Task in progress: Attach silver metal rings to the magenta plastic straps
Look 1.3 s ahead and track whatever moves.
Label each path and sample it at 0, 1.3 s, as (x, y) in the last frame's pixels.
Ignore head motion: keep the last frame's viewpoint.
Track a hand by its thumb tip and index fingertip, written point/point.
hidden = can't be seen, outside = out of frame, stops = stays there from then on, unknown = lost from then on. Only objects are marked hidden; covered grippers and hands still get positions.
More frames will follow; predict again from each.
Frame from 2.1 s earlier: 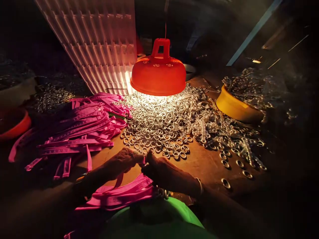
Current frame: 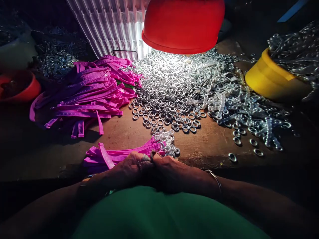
magenta plastic strap: (107, 158) (101, 154)
right hand: (158, 176)/(154, 174) (155, 158)/(149, 151)

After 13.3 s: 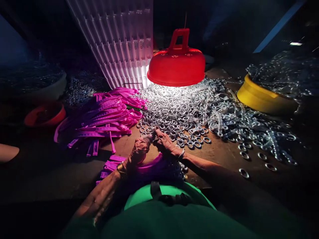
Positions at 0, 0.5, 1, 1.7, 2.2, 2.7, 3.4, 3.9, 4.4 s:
magenta plastic strap: (122, 160) (115, 162) (111, 162) (115, 177) (113, 174) (107, 178) (109, 182) (110, 185) (109, 181)
silver metal ring: (154, 136) (150, 136) hidden hidden (161, 156) hidden hidden (157, 178) hidden

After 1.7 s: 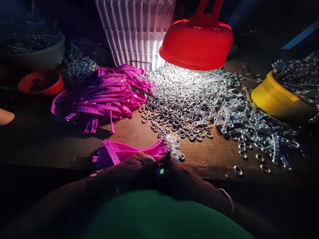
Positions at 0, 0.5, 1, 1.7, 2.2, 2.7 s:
magenta plastic strap: (113, 154) (111, 151) (104, 153) (107, 158) (107, 161) (106, 157)
silver metal ring: hidden (163, 141) hidden hidden (155, 161) hidden
left hand: (159, 161)/(150, 175) (160, 147)/(156, 161) (155, 149)/(153, 158) (154, 159)/(144, 173) (153, 165)/(153, 177) (156, 159)/(149, 166)
right hand: (163, 176)/(156, 159) (159, 145)/(161, 154) (157, 148)/(155, 151) (158, 174)/(155, 168) (155, 174)/(158, 176) (156, 166)/(151, 162)

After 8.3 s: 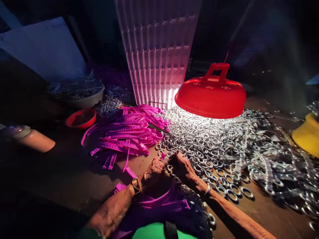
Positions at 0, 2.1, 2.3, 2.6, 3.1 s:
magenta plastic strap: (132, 173) hidden hidden hidden (151, 187)
silver metal ring: hidden (174, 159) (173, 160) (173, 160) (177, 168)
right hand: (174, 164)/(172, 160) (174, 160)/(174, 160) (173, 162)/(176, 164) (171, 162)/(174, 162) (176, 181)/(173, 171)

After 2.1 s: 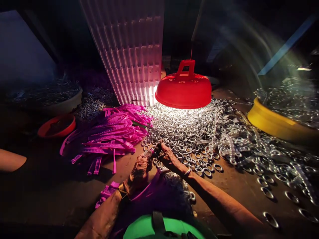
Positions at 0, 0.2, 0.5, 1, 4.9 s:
silver metal ring: (157, 151) (157, 152) (156, 152) (159, 158) hidden
right hand: (157, 152)/(157, 151) (156, 154)/(160, 156) (155, 154)/(158, 154) (158, 170)/(156, 161) (172, 119)/(170, 118)

